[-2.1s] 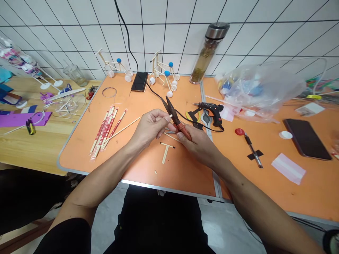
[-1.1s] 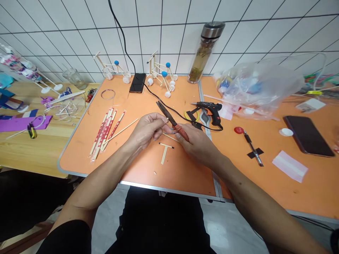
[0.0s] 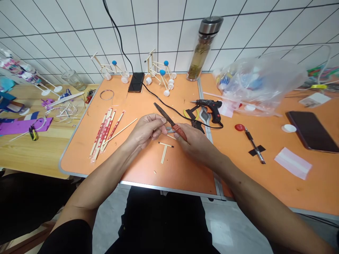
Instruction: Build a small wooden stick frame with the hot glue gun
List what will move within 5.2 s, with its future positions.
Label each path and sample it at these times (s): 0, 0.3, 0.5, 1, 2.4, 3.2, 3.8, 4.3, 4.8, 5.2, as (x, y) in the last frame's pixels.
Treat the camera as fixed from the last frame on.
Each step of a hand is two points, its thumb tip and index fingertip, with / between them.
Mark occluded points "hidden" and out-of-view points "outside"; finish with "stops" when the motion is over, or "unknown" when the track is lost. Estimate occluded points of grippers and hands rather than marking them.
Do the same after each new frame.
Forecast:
red-handled long-nose pliers: (175, 126) (175, 126) (176, 126) (176, 126) (184, 118) (220, 155) (208, 147) (225, 150) stops
short wooden stick: (165, 122) (165, 121) (165, 121) (165, 122) (161, 116) (156, 114) (158, 114) (170, 122) (171, 123) (160, 111)
left hand: (171, 120)/(164, 124) (170, 120)/(165, 123) (169, 120)/(166, 123) (170, 121)/(166, 124) (165, 115)/(163, 113) (160, 114)/(157, 108) (162, 116)/(159, 109) (174, 126)/(170, 118) (178, 125)/(171, 125) (164, 112)/(161, 111)
right hand: (174, 133)/(171, 133) (174, 132)/(173, 133) (174, 132)/(175, 135) (173, 132)/(175, 136) (180, 124)/(184, 128) (217, 163)/(223, 157) (203, 142)/(203, 134) (174, 121)/(173, 121) (171, 118)/(175, 121) (179, 122)/(178, 124)

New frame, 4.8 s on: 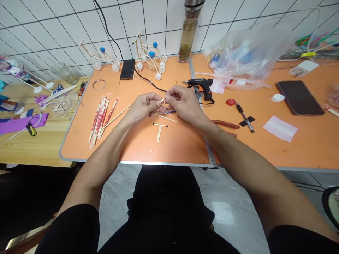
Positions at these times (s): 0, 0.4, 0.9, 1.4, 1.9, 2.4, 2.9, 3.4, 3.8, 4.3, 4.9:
short wooden stick: (162, 101) (151, 91) (143, 89) (150, 93) (157, 97) (165, 102) (159, 106) (118, 64) (127, 57) (133, 56) (134, 56)
left hand: (168, 101)/(163, 103) (155, 92)/(152, 91) (146, 85)/(141, 98) (171, 95)/(161, 108) (171, 95)/(166, 111) (165, 105)/(160, 103) (157, 110)/(155, 111) (121, 71)/(117, 69) (128, 64)/(127, 62) (140, 65)/(134, 61) (137, 66)/(135, 62)
right hand: (162, 96)/(166, 99) (171, 100)/(169, 103) (171, 106)/(168, 110) (163, 106)/(162, 105) (162, 107)/(164, 109) (169, 98)/(171, 101) (164, 106)/(164, 105) (165, 121)/(161, 127) (161, 125)/(159, 129) (158, 129)/(155, 130) (158, 128)/(154, 128)

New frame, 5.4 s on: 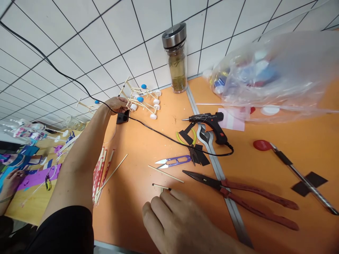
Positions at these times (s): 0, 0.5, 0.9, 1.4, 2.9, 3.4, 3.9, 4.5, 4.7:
right hand: (153, 212)/(149, 210) (154, 214)/(149, 216) (154, 213)/(150, 218) (154, 213)/(150, 217) (153, 214)/(150, 220) stops

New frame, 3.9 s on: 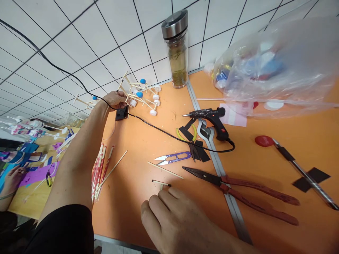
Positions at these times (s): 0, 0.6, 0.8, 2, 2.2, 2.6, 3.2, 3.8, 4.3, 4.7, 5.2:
short wooden stick: (126, 98) (125, 98) (126, 98) (126, 98) (126, 98) (126, 99) (126, 99) (123, 98) (97, 120) (155, 159) (159, 173)
left hand: (133, 103)/(129, 100) (133, 103)/(128, 100) (133, 102)/(129, 100) (132, 103)/(129, 99) (132, 103)/(129, 100) (132, 103)/(129, 100) (133, 103)/(129, 99) (127, 101)/(123, 100) (100, 121)/(98, 120) (157, 171)/(154, 147) (163, 181)/(162, 167)
right hand: (152, 211)/(150, 215) (152, 210)/(150, 215) (152, 210)/(151, 215) (152, 211)/(150, 215) (152, 211)/(151, 216) (152, 211)/(151, 215) (152, 213)/(151, 217) (151, 214)/(149, 216) (179, 161)/(164, 159) (162, 165)/(158, 155) (154, 172)/(165, 170)

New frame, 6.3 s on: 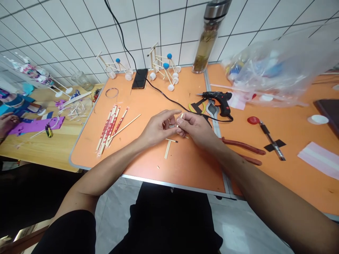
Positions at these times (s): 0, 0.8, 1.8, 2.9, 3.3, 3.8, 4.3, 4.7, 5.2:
short wooden stick: (181, 116) (178, 117) (174, 117) (126, 82) (138, 65) (146, 57) stops
left hand: (185, 131)/(182, 114) (180, 130)/(180, 115) (181, 118)/(173, 120) (127, 82)/(125, 80) (140, 67)/(137, 64) (150, 69)/(146, 65) stops
right hand: (175, 118)/(181, 127) (172, 120)/(180, 129) (175, 121)/(177, 124) (169, 134)/(167, 140) (168, 148)/(164, 152) (163, 153)/(163, 155) (164, 150)/(163, 154) (162, 151)/(162, 155) (162, 152)/(162, 155)

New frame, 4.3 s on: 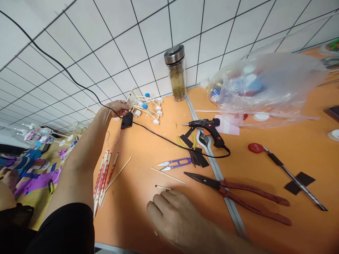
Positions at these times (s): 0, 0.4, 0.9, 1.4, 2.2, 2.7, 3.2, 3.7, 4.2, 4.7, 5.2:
short wooden stick: (128, 100) (128, 100) (128, 100) (103, 121) (148, 175) (162, 158) (157, 166) (146, 193) (151, 194) (155, 173) (165, 192)
T-shaped wooden stick piece: (163, 188) (163, 188) (163, 188) (163, 188) (163, 188) (164, 192) (154, 180) (146, 171) (143, 177) (147, 172) (158, 182)
left hand: (134, 110)/(130, 107) (135, 110)/(130, 107) (135, 110)/(130, 107) (104, 121)/(101, 119) (156, 180)/(152, 182) (155, 184)/(162, 180) (145, 179)/(147, 181) (139, 176)/(139, 179) (153, 189)/(152, 183) (146, 177)/(142, 175) (159, 191)/(153, 184)
right hand: (157, 210)/(157, 217) (156, 211)/(156, 217) (156, 211)/(156, 217) (161, 192)/(159, 200) (157, 182)/(157, 180) (172, 164)/(165, 162) (165, 170)/(164, 170) (152, 197)/(154, 195) (159, 195)/(157, 194) (160, 182)/(163, 175) (166, 188)/(164, 185)

